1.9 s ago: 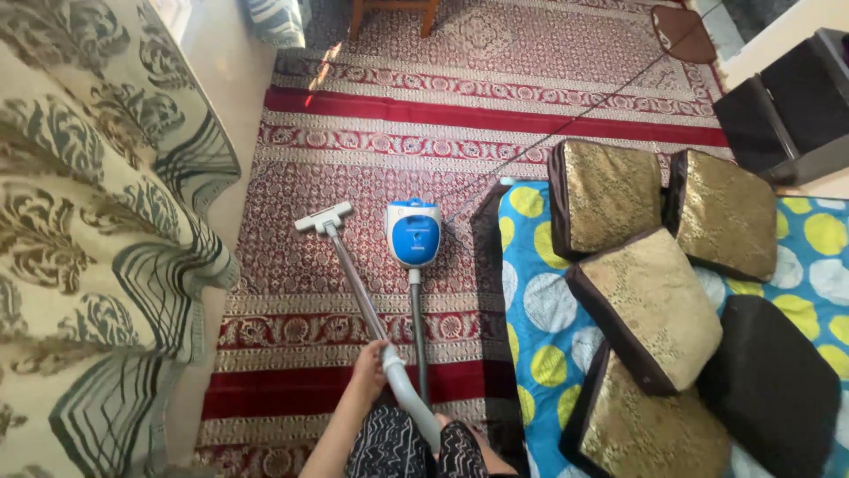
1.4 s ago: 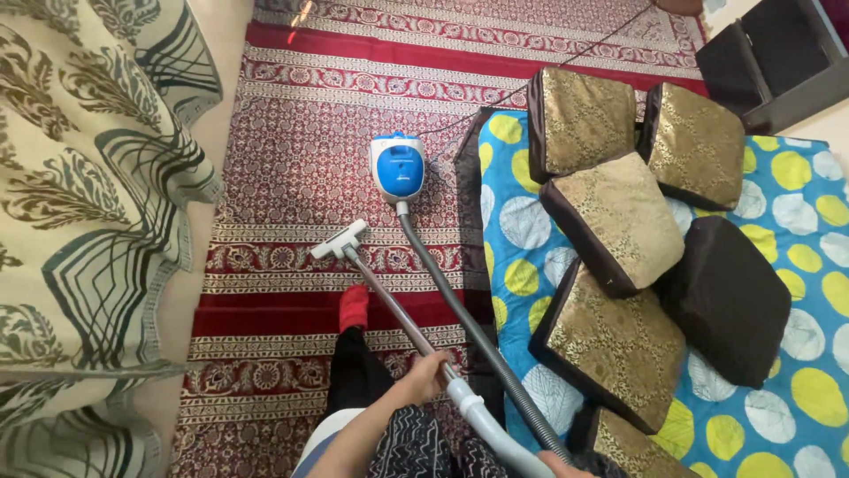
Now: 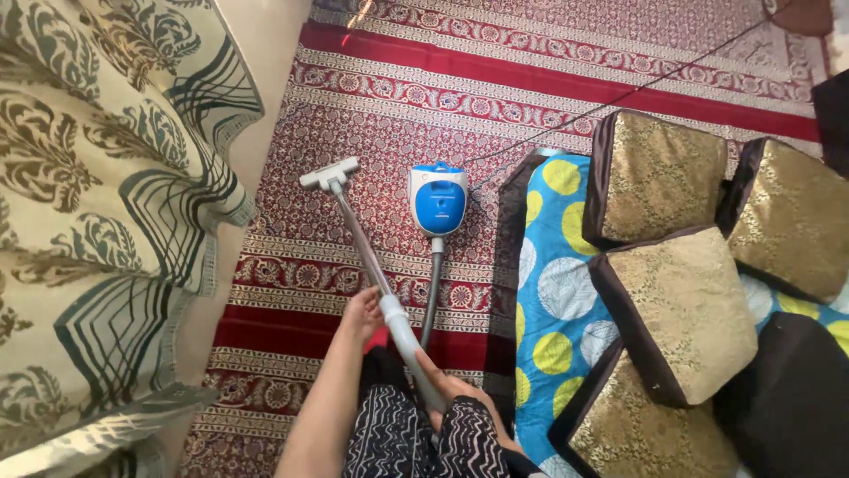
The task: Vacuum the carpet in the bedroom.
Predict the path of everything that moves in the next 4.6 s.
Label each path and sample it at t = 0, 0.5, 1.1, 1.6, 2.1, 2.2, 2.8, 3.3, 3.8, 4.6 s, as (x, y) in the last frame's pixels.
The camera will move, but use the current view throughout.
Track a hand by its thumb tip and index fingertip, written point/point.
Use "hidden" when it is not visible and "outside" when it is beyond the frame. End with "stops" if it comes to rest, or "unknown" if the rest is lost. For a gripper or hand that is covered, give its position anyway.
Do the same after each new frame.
blue and white vacuum cleaner with grey wand: (381, 281) (424, 376) (392, 334) (365, 297) (408, 345) (443, 366) (508, 368) (473, 345) (419, 344) (377, 349)
left hand: (372, 284)/(380, 286) (442, 357)/(441, 362) (416, 327)/(418, 336) (370, 290)/(376, 298) (425, 335)/(426, 344) (461, 348)/(459, 356) (525, 355)/(529, 360) (493, 336)/(496, 340) (435, 332)/(439, 339) (399, 339)/(400, 345)
right hand: (435, 413)/(422, 349) outside outside/(492, 451) (444, 407)/(416, 376) outside/(518, 456) outside (716, 473)/(653, 438) (664, 418)/(593, 395) (558, 420)/(512, 402) (520, 418)/(479, 415)

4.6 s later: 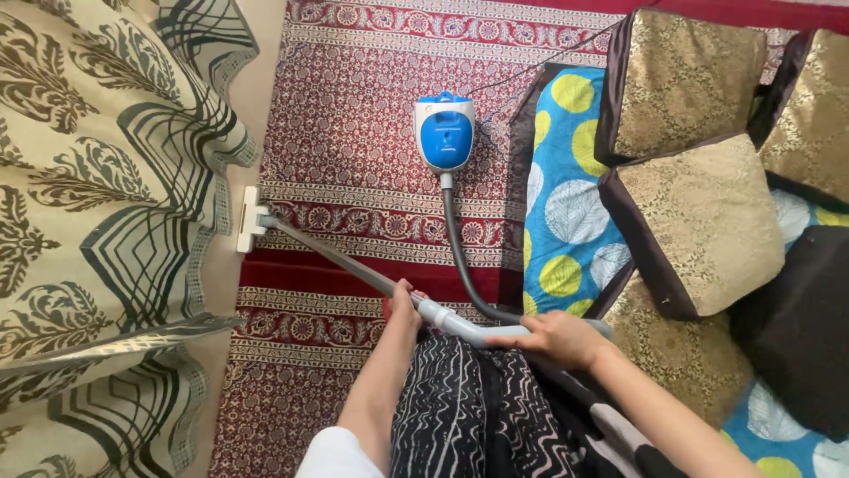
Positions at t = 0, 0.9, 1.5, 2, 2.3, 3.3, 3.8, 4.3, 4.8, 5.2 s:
blue and white vacuum cleaner with grey wand: (389, 287) (517, 287) (390, 205) (382, 227) (417, 226) (424, 104) (369, 84) (400, 79) (487, 84) (478, 55)
left hand: (410, 280)/(411, 285) (541, 282)/(537, 282) (409, 221)/(408, 224) (397, 242)/(394, 246) (428, 238)/(427, 242) (440, 133)/(442, 139) (387, 120)/(390, 127) (419, 112)/(416, 117) (504, 119)/(498, 123) (500, 88)/(498, 94)
right hand: (533, 342)/(493, 340) (699, 392)/(652, 360) (518, 262)/(475, 244) (508, 259)/(468, 258) (567, 287)/(521, 274) (540, 124)/(507, 99) (483, 102)/(446, 79) (530, 107)/(489, 81) (614, 116)/(594, 72) (610, 47)/(583, 13)

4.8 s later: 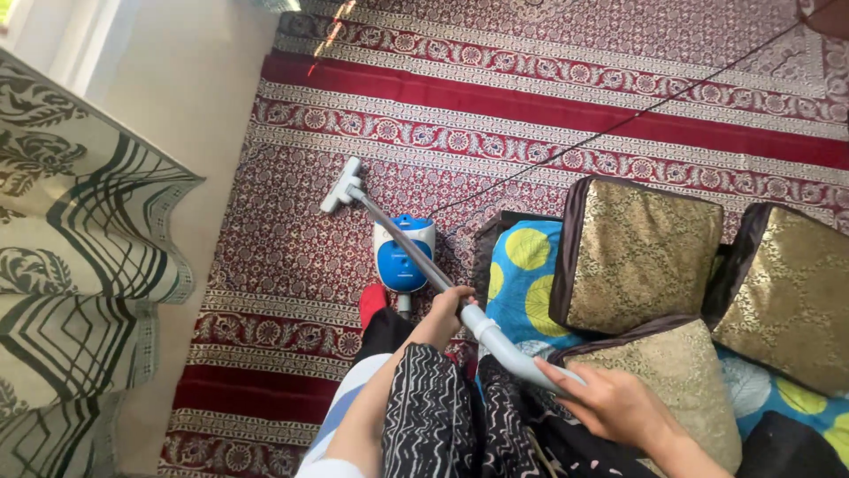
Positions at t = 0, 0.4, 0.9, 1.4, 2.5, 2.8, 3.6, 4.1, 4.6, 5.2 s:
blue and white vacuum cleaner with grey wand: (442, 284) (442, 228) (402, 163) (342, 160) (399, 319) (364, 362) (288, 362) (292, 326) (360, 225) (417, 198)
left hand: (471, 286)/(465, 288) (472, 237)/(471, 241) (428, 183)/(429, 185) (372, 183)/(370, 186) (419, 305)/(419, 307) (376, 346)/(379, 349) (331, 344)/(339, 343) (327, 312)/(333, 318) (371, 219)/(376, 219) (421, 170)/(423, 174)
right hand: (560, 401)/(535, 358) (566, 283)/(536, 247) (508, 173)/(474, 152) (439, 178)/(402, 160) (566, 294)/(519, 288) (506, 310)/(464, 302) (408, 300)/(366, 284) (372, 229)/(326, 234) (449, 89)/(408, 120) (475, 78)/(465, 98)

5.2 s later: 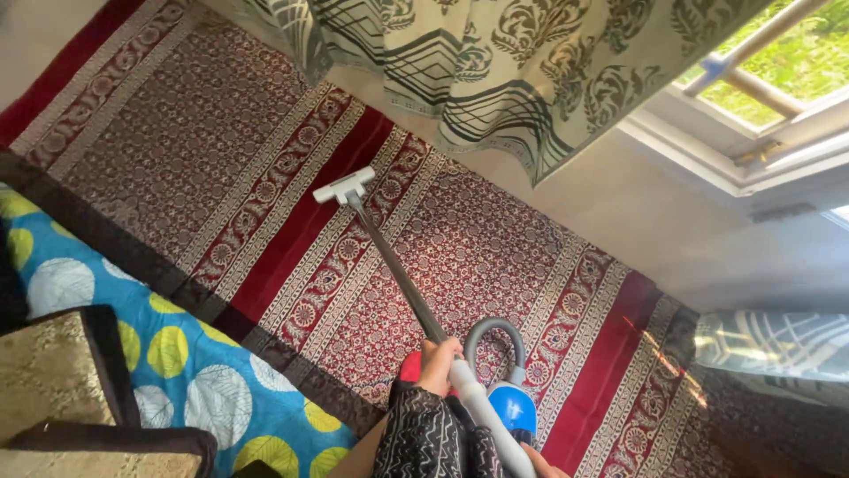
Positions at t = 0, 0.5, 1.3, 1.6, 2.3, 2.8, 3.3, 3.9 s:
blue and white vacuum cleaner with grey wand: (432, 329) (344, 317) (526, 473) (500, 462) (359, 429) outside outside (462, 344)
left hand: (459, 345)/(455, 345) (362, 310)/(363, 317) (528, 444)/(534, 453) (528, 450)/(532, 454) (373, 398)/(380, 400) (498, 467)/(503, 470) outside (444, 329)/(449, 330)
right hand: (538, 450)/(514, 424) (418, 420)/(408, 374) outside outside outside outside outside (579, 477)/(544, 426)

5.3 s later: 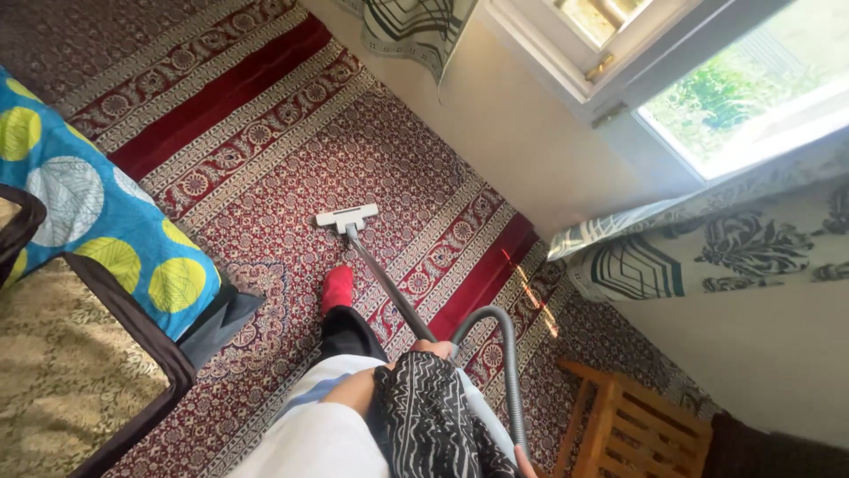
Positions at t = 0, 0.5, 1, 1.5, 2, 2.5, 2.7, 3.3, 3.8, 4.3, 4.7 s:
blue and white vacuum cleaner with grey wand: (422, 333) (358, 201) (285, 85) (418, 231) (425, 328) (411, 271) (395, 196) (353, 172) (347, 261) (381, 282) (400, 235)
left hand: (441, 340)/(437, 347) (351, 216)/(356, 213) (297, 163)/(308, 161) (406, 245)/(408, 254) (448, 348)/(445, 352) (425, 291)/(418, 296) (400, 214)/(402, 223) (363, 204)/(363, 211) (367, 287)/(366, 288) (395, 314)/(390, 315) (404, 268)/(399, 270)

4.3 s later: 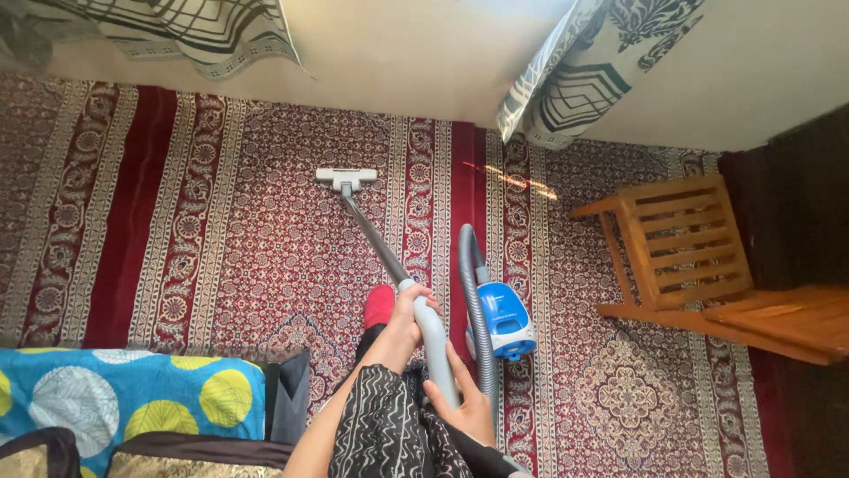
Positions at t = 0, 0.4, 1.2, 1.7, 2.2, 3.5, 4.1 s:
blue and white vacuum cleaner with grey wand: (398, 274) (379, 220) (361, 196) (383, 210) (409, 168) (494, 186) (507, 192)
left hand: (429, 286)/(425, 290) (404, 244)/(402, 248) (378, 226)/(377, 230) (395, 232)/(393, 235) (423, 195)/(420, 196) (513, 212)/(512, 218) (527, 212)/(527, 220)
right hand: (426, 384)/(451, 340) (393, 308)/(419, 274) (380, 293)/(397, 255) (415, 311)/(428, 269) (436, 241)/(457, 208) (502, 274)/(533, 248) (517, 289)/(550, 261)

